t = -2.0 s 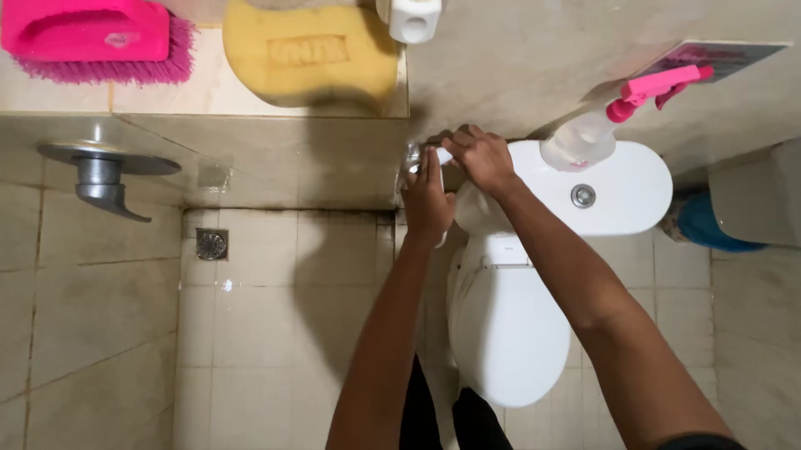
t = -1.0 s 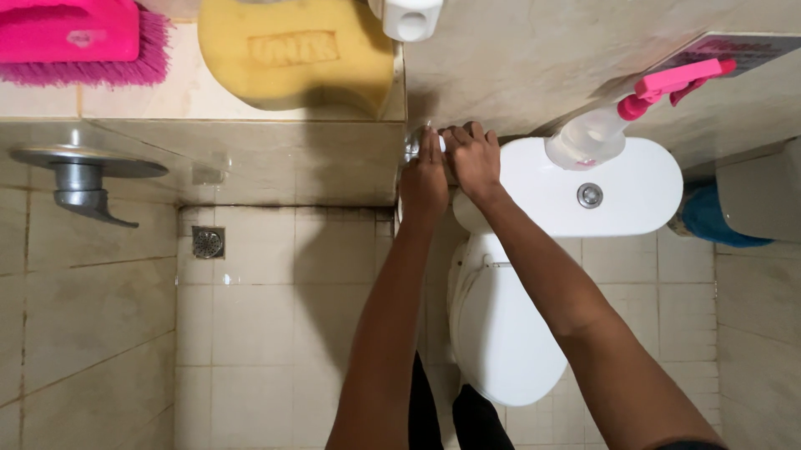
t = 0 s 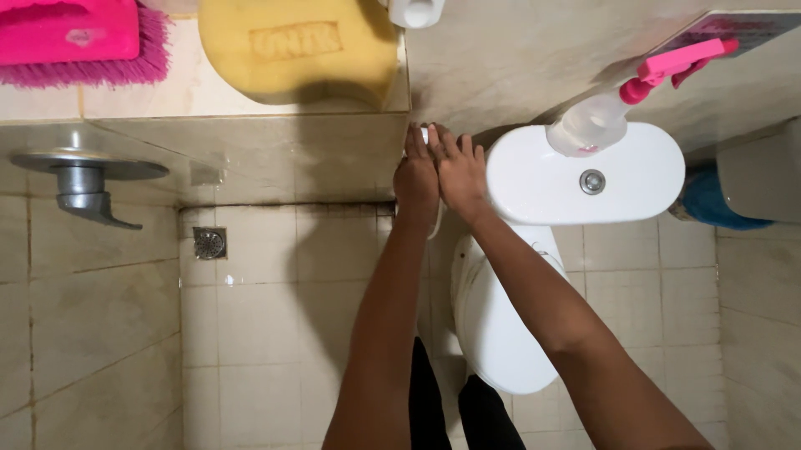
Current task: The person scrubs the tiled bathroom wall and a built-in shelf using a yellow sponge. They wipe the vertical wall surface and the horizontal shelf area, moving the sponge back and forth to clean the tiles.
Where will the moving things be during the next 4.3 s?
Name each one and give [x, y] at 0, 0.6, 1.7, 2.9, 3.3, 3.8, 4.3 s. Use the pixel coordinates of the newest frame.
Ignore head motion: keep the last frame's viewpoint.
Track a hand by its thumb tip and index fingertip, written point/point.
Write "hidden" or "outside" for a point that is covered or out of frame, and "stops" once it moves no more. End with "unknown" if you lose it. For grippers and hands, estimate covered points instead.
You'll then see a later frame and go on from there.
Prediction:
white bidet sprayer with hose: [423, 138] [385, 151] stops
left hand: [425, 152]/[412, 124] [438, 177]/[428, 141] [473, 280]/[437, 219] outside outside outside outside
right hand: [442, 164]/[433, 124] [447, 185]/[434, 136] [489, 296]/[508, 226] outside outside outside outside

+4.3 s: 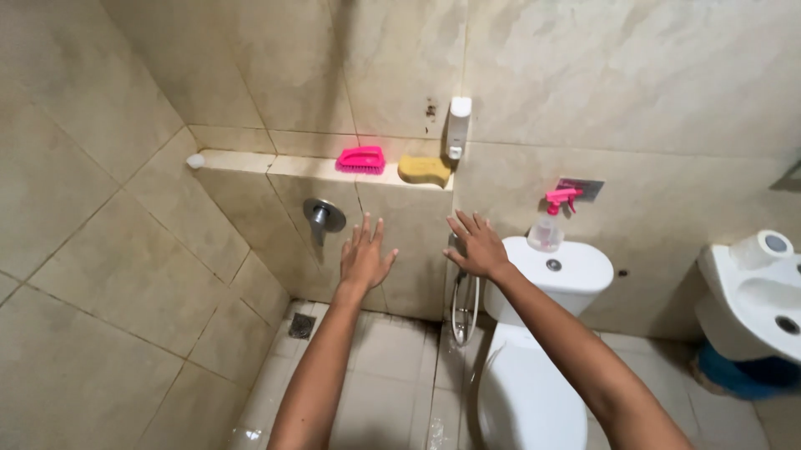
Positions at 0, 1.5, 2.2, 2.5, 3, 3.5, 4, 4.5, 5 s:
left hand: [395, 252]/[380, 218] [430, 204]/[425, 177] [431, 201]/[427, 177] [430, 203]/[428, 177] [426, 206]/[425, 179] [431, 194]/[431, 162] [430, 195]/[433, 169] stops
right hand: [445, 253]/[449, 216] [439, 207]/[447, 179] [435, 204]/[439, 176] [435, 208]/[439, 178] [436, 183]/[432, 163] [437, 186]/[436, 168] [435, 189]/[431, 164] stops

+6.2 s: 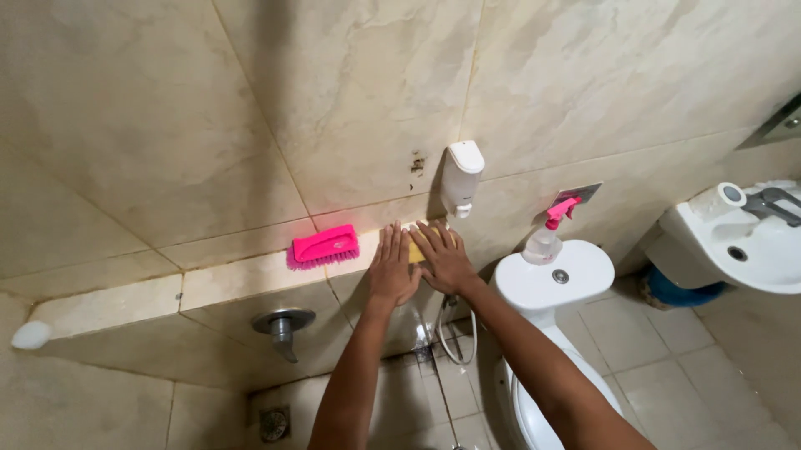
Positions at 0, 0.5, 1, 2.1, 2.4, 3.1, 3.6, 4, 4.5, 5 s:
yellow sponge: [416, 246] [416, 241] [413, 243] [361, 143] [353, 11] [356, 80] [367, 97] outside [351, 110] [351, 189]
left hand: [419, 265]/[403, 229] [419, 261]/[400, 226] [416, 261]/[398, 225] [345, 174]/[340, 124] [301, 53]/outside [342, 122]/[340, 68] [335, 128]/[347, 78] [344, 18]/outside [339, 150]/[330, 101] [336, 217]/[334, 181]
right hand: [416, 267]/[412, 228] [419, 262]/[411, 226] [417, 261]/[409, 226] [376, 173]/[357, 129] [377, 43]/outside [382, 120]/[354, 74] [406, 126]/[367, 89] [427, 34]/outside [385, 145]/[347, 103] [371, 211]/[347, 181]

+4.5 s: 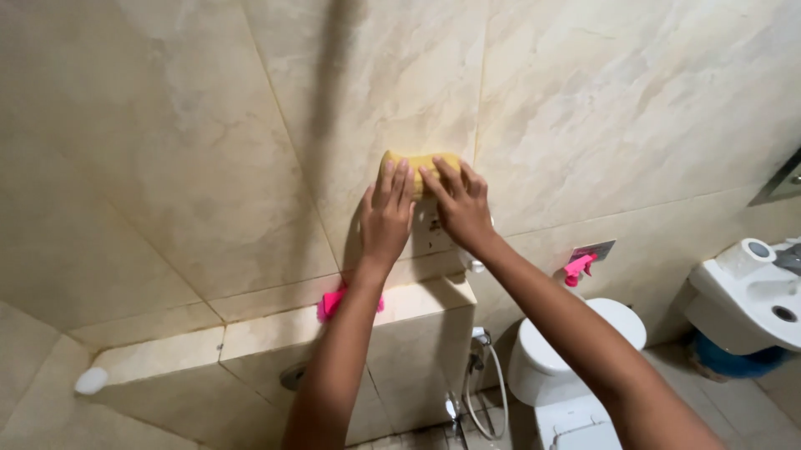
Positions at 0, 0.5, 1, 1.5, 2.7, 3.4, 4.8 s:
yellow sponge: [421, 175] [413, 238] [412, 265] [414, 282] [419, 284] [419, 284] [267, 103]
left hand: [411, 204]/[410, 168] [402, 261]/[403, 231] [411, 289]/[403, 259] [419, 305]/[406, 275] [411, 298]/[411, 276] [409, 294]/[411, 280] [265, 140]/[236, 83]
right hand: [446, 198]/[422, 169] [429, 256]/[411, 231] [426, 278]/[412, 256] [428, 296]/[415, 274] [436, 302]/[420, 284] [437, 304]/[421, 284] [294, 124]/[262, 89]

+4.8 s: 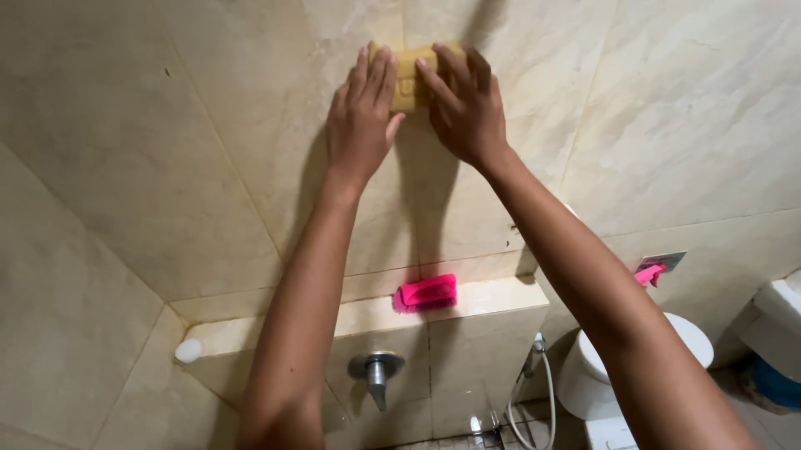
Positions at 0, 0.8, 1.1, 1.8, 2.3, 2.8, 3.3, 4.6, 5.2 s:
yellow sponge: [416, 76] [415, 228] [420, 233] [457, 148] [439, 238] [429, 232] [392, 107] [341, 214] [272, 104]
left hand: [400, 115]/[392, 55] [399, 254]/[396, 221] [406, 253]/[406, 225] [442, 179]/[438, 139] [426, 263]/[424, 235] [421, 256]/[413, 229] [384, 135]/[379, 91] [330, 237]/[323, 207] [269, 134]/[249, 86]
right hand: [436, 98]/[421, 61] [431, 245]/[413, 227] [442, 241]/[421, 226] [479, 162]/[463, 142] [460, 253]/[440, 237] [450, 240]/[429, 226] [421, 115]/[408, 94] [366, 221]/[348, 210] [312, 128]/[279, 90]

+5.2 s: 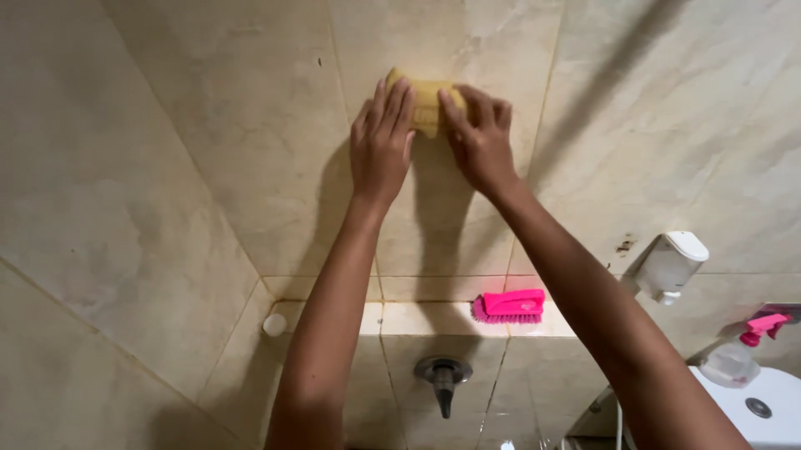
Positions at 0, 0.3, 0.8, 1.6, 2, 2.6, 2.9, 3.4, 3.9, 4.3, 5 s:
yellow sponge: [424, 105] [381, 168] [370, 267] [400, 100] [415, 181] [441, 265] [470, 200] [437, 254] [412, 296] [385, 257] [385, 307]
left hand: [411, 133]/[410, 87] [372, 194]/[365, 158] [364, 290]/[355, 258] [392, 128]/[383, 79] [399, 207]/[395, 171] [433, 286]/[428, 258] [452, 219]/[456, 191] [423, 273]/[426, 250] [400, 315]/[398, 288] [375, 279]/[361, 250] [381, 329]/[370, 297]
right hand: [454, 130]/[438, 93] [409, 190]/[391, 165] [392, 286]/[371, 267] [445, 121]/[417, 87] [444, 201]/[424, 180] [468, 279]/[451, 262] [496, 219]/[484, 197] [462, 270]/[449, 250] [430, 307]/[420, 287] [404, 266]/[387, 250] [402, 318]/[392, 298]

